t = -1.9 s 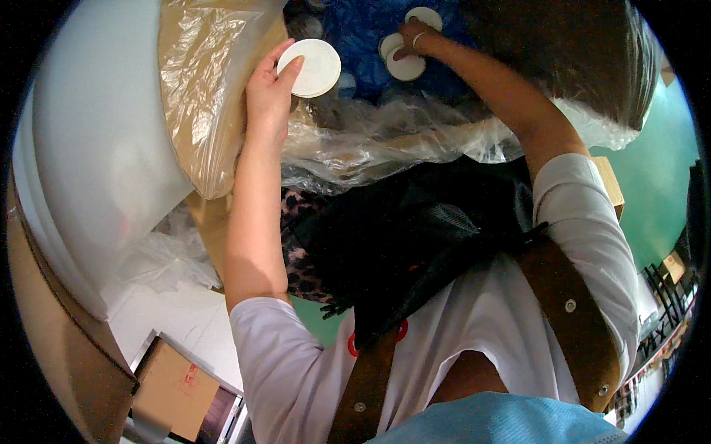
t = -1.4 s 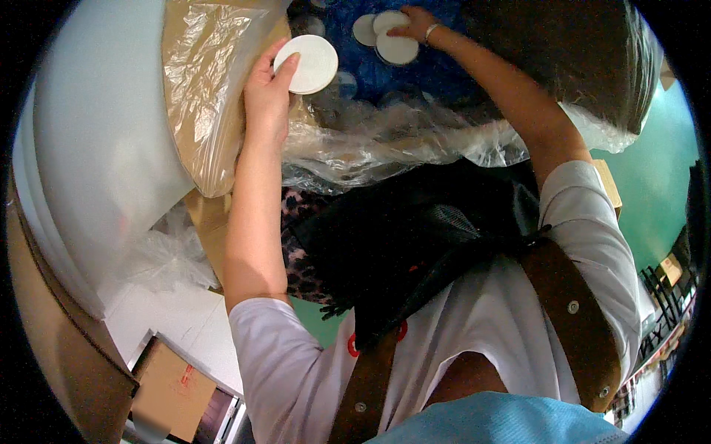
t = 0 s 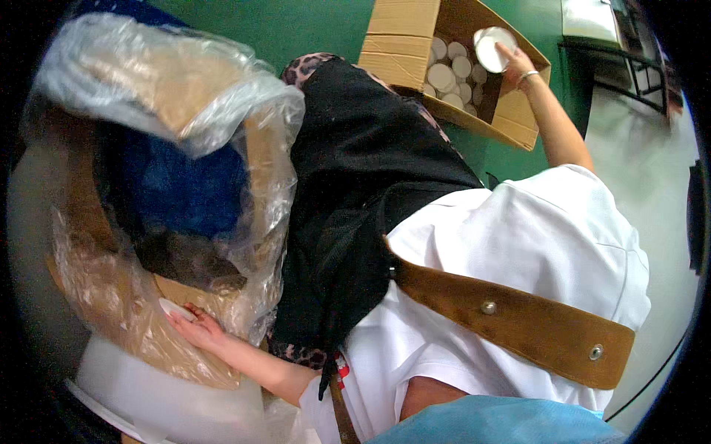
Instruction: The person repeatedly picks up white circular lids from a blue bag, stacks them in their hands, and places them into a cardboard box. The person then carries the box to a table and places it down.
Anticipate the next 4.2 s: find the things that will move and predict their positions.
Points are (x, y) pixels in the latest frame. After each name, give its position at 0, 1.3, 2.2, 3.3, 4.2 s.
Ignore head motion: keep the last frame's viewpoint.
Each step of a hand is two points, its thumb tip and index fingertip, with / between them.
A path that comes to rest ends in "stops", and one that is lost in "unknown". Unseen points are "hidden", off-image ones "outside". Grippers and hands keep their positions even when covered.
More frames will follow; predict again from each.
stack of white round lids: (177, 311) (185, 258) (184, 278) (185, 276) (193, 264)
white round lid: hidden hidden (203, 229) (201, 228) (195, 192)
left hand: (173, 316)/(166, 311) (174, 275)/(172, 264) (176, 295)/(173, 283) (175, 292)/(170, 281) (177, 280)/(179, 272)
right hand: (493, 47)/(493, 46) (186, 246)/(180, 242) (210, 214)/(206, 216) (198, 213)/(195, 211) (182, 225)/(191, 220)

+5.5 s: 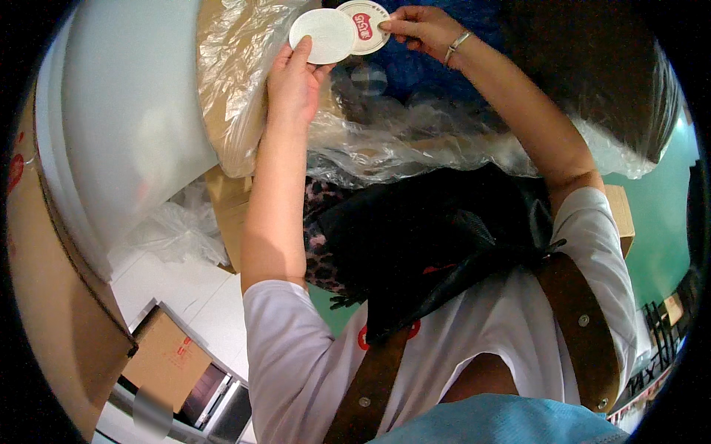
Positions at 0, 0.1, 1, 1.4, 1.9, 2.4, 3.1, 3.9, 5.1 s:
stack of white round lids: (322, 37) (317, 35) (314, 40) (316, 41) (316, 41) (321, 43) (318, 48) (337, 47) (334, 48)
white round lid with red logo: (364, 27) (374, 21) (370, 48) (421, 38) (446, 48) (445, 40) (436, 40) hidden hidden
left hand: (305, 39)/(310, 29) (300, 39)/(303, 31) (297, 42)/(301, 33) (298, 45)/(300, 34) (302, 44)/(303, 34) (303, 42)/(306, 31) (300, 47)/(303, 36) (317, 45)/(316, 32) (318, 47)/(323, 37)
right hand: (381, 25)/(386, 31) (387, 19)/(398, 25) (378, 33)/(375, 26) (418, 16)/(417, 9) (447, 48)/(447, 15) (445, 49)/(445, 15) (446, 38)/(447, 18) (358, 43)/(355, 40) (379, 26)/(384, 35)

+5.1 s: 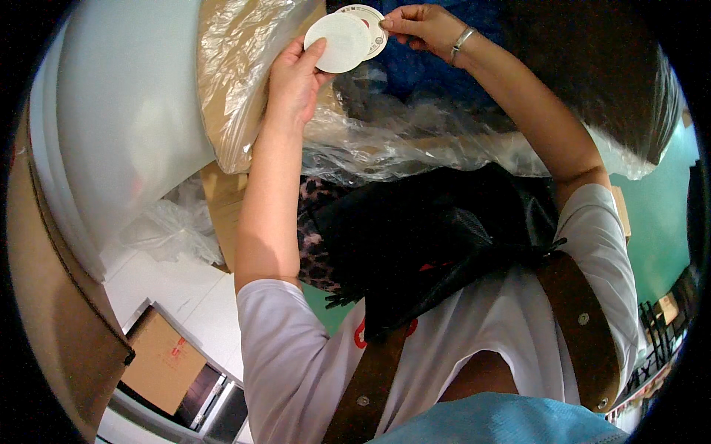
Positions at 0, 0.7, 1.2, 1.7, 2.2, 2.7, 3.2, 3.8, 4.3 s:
stack of white round lids: (337, 43) (309, 36) (315, 40) (317, 41) (313, 44) (328, 37) (346, 53) (300, 52) (314, 53)
white round lid with red logo: (366, 31) (354, 43) (349, 49) (349, 48) (351, 43) (439, 7) stops
left hand: (320, 42)/(325, 32) (293, 40)/(294, 28) (300, 42)/(301, 28) (299, 42)/(302, 31) (296, 46)/(297, 34) (308, 35)/(312, 27) (323, 38)/(332, 37) (286, 50)/(284, 34) (297, 47)/(297, 30)
right hand: (383, 22)/(387, 32) (361, 22)/(360, 19) (359, 44)/(347, 38) (353, 30)/(351, 23) (356, 31)/(351, 25) outside (360, 27)/(356, 20) (365, 15)/(371, 18) (349, 30)/(350, 13)

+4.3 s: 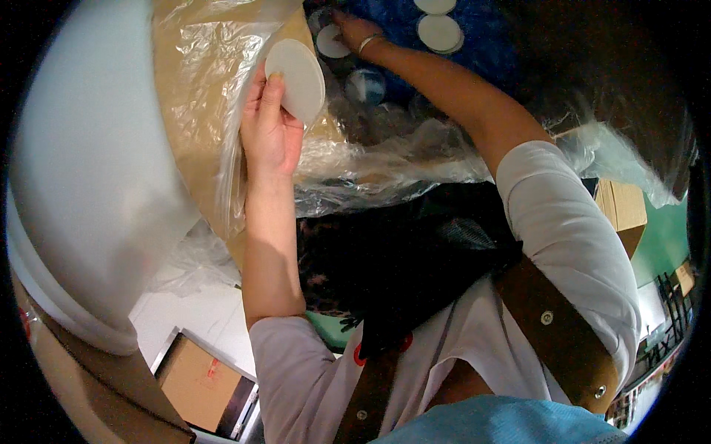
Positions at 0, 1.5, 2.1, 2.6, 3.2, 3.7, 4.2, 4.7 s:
stack of white round lids: (294, 81) (298, 65) (297, 62) (293, 66) (288, 75) (308, 55) (327, 43) (321, 54)
white round lid with red logo: (440, 33) (440, 33) (436, 54) (445, 67) (605, 247) hidden hidden hidden
white round lid with red logo: (435, 3) (435, 3) (436, 49) (441, 56) (607, 251) hidden hidden hidden
white round lid: (334, 41) outside (428, 37) (421, 40) (595, 228) hidden hidden hidden
left hand: (273, 79)/(271, 58) (276, 66)/(275, 52) (278, 65)/(278, 51) (275, 67)/(273, 51) (272, 71)/(270, 54) (279, 59)/(286, 53) (289, 50)/(309, 45) (287, 59)/(303, 49)
right hand: (336, 36)/(333, 16) outside (430, 31)/(436, 17) (430, 41)/(425, 29) (616, 231)/(609, 194) (589, 263)/(589, 261) (462, 81)/(444, 53) (366, 42)/(362, 31)

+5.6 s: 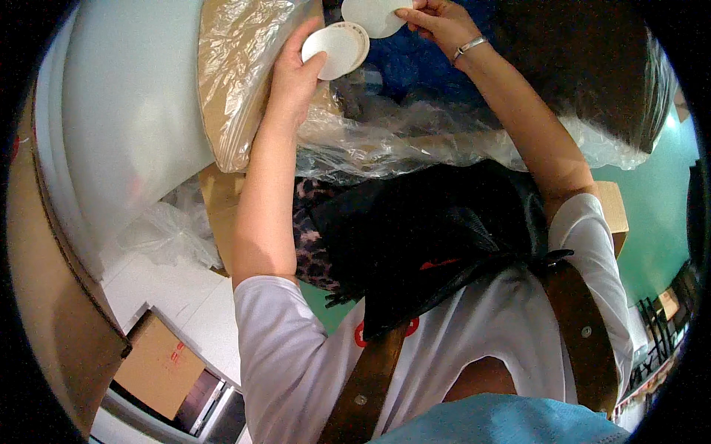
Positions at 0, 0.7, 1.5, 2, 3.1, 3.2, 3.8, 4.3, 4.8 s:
stack of white round lids: (334, 51) (341, 48) (336, 46) (344, 54) (319, 51) (320, 51) (314, 43) stops
white round lid: (375, 13) (354, 26) (357, 25) (371, 46) (364, 79) (365, 78) (365, 79) (389, 52) (413, 29)
left hand: (324, 51)/(322, 27) (327, 41)/(335, 47) (326, 42)/(332, 44) (338, 46)/(341, 51) (310, 43)/(313, 37) (310, 42)/(313, 37) (302, 41)/(307, 38) (291, 38)/(304, 36) (297, 39)/(304, 36)
right hand: (399, 11)/(406, 15) (379, 25)/(378, 19) (378, 24)/(376, 29) (351, 29)/(344, 17) (375, 75)/(377, 68) (376, 75)/(378, 68) (376, 67)/(377, 66) (400, 40)/(402, 35) (425, 28)/(433, 33)

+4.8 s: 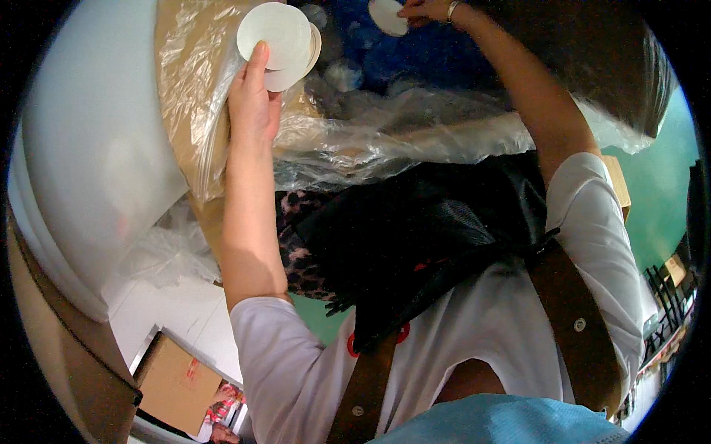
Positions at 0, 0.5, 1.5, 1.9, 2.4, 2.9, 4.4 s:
stack of white round lids: (278, 44) (286, 40) (314, 52) (315, 51) (314, 55) (314, 54) (287, 44)
white round lid: (389, 16) (434, 22) hidden hidden hidden hidden (426, 20)
white round lid: hidden hidden (311, 25) (312, 27) (307, 28) (312, 28) (345, 76)
left hand: (262, 45)/(270, 39) (271, 43)/(279, 42) (296, 42)/(306, 49) (297, 43)/(306, 47) (294, 45)/(306, 50) (293, 46)/(305, 47) (267, 49)/(276, 43)
right hand: (401, 13)/(411, 17) (435, 14)/(454, 18) (333, 11)/(331, 9) (335, 7)/(342, 14) (340, 11)/(333, 12) (340, 2)/(339, 14) (348, 67)/(345, 57)

